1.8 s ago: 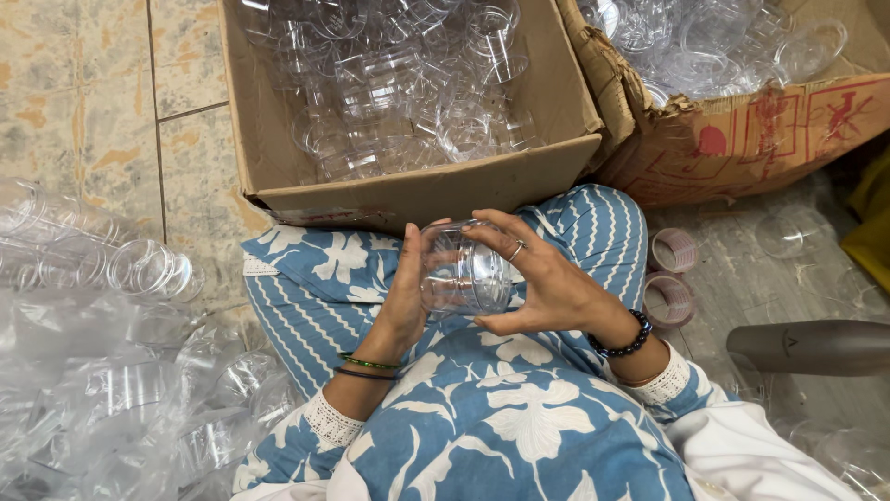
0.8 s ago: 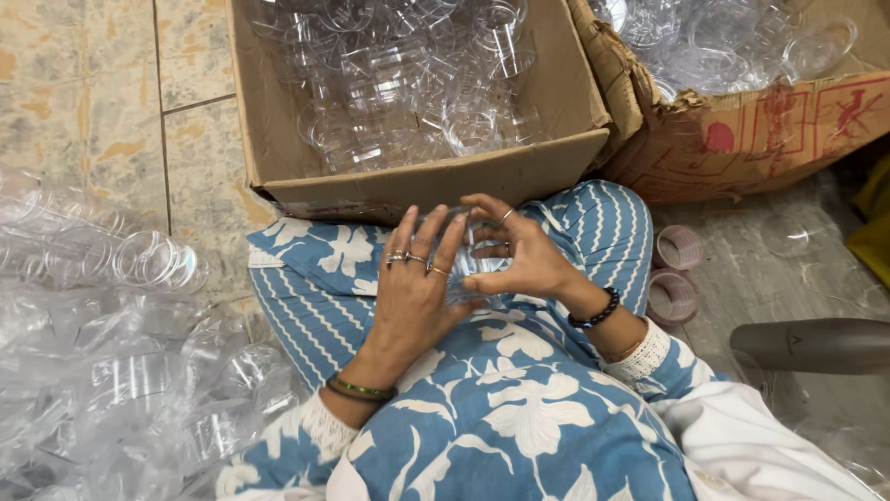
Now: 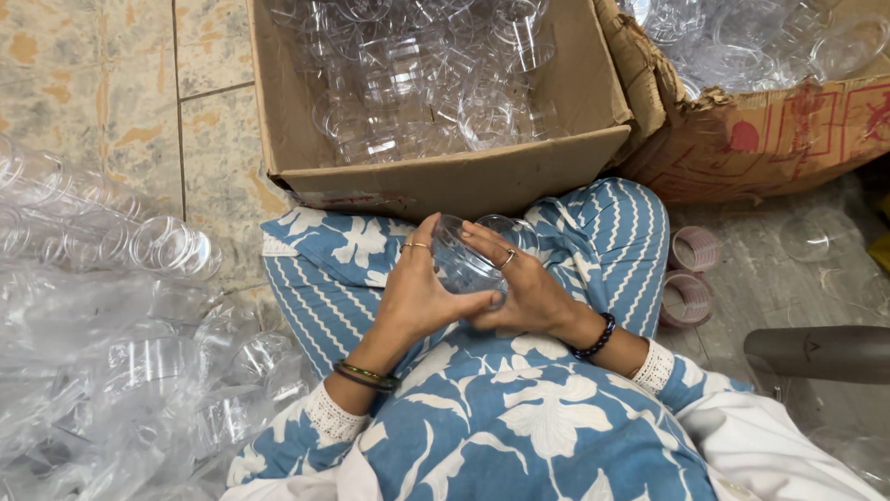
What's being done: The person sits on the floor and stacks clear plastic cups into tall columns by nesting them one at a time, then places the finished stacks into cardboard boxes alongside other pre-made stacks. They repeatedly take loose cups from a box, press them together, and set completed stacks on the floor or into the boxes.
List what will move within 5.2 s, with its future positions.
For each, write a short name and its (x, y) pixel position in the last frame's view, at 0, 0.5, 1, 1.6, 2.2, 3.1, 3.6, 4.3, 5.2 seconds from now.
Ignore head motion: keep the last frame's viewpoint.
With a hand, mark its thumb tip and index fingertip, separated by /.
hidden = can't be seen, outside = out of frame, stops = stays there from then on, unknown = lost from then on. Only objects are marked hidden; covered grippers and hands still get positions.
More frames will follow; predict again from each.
clear plastic cup: (466, 259) (479, 299) (481, 304) (426, 284) (110, 215) hidden hidden hidden hidden
clear plastic cup: hidden hidden hidden hidden hidden hidden (539, 89) (409, 217) (455, 239)
clear round plastic lid: (506, 239) (506, 239) (506, 239) (506, 239) (506, 239) (506, 239) (506, 239) (486, 240) (485, 236)
left hand: (486, 294)/(437, 219) (490, 350)/(466, 263) (500, 350)/(454, 262) (423, 278)/(407, 252) (153, 191)/(91, 224) (380, 145)/(356, 135) (428, 152)/(376, 109) (337, 213)/(411, 178) (401, 217)/(431, 195)
right hand: (466, 319)/(460, 240) (495, 333)/(467, 261) (483, 333)/(468, 265) (448, 318)/(432, 245) (399, 226)/(388, 152) (441, 111)/(443, 30) (567, 25)/(542, 61) (501, 272)/(492, 240) (487, 282)/(491, 191)

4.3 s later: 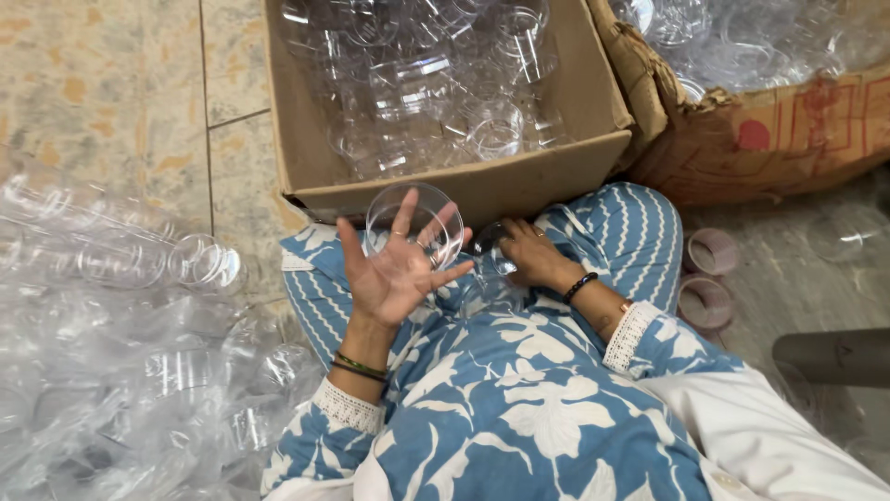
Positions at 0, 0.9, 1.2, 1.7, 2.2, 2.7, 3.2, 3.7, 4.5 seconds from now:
clear plastic cup: (413, 227) (459, 247) (472, 246) (457, 249) (437, 242) (142, 246) hidden hidden hidden
clear plastic cup: hidden hidden hidden hidden hidden hidden hidden (425, 66) (329, 178)
clear round plastic lid: (495, 248) (486, 242) (500, 243) (482, 246) (432, 238) (135, 242) hidden hidden hidden
left hand: (345, 226)/(414, 190) (406, 228)/(436, 205) (427, 227)/(449, 202) (433, 238)/(437, 203) (438, 275)/(380, 217) (186, 221)/(81, 259) (187, 238)/(92, 259) (336, 229)/(303, 209) (279, 191)/(302, 140)
right hand: (511, 278)/(501, 247) (490, 287)/(492, 200) (494, 296)/(499, 193) (476, 299)/(487, 188) (461, 249)/(444, 192) (422, 239)/(410, 184) (441, 99)/(451, 70) (422, 129)/(389, 58) (512, 268)/(497, 172)

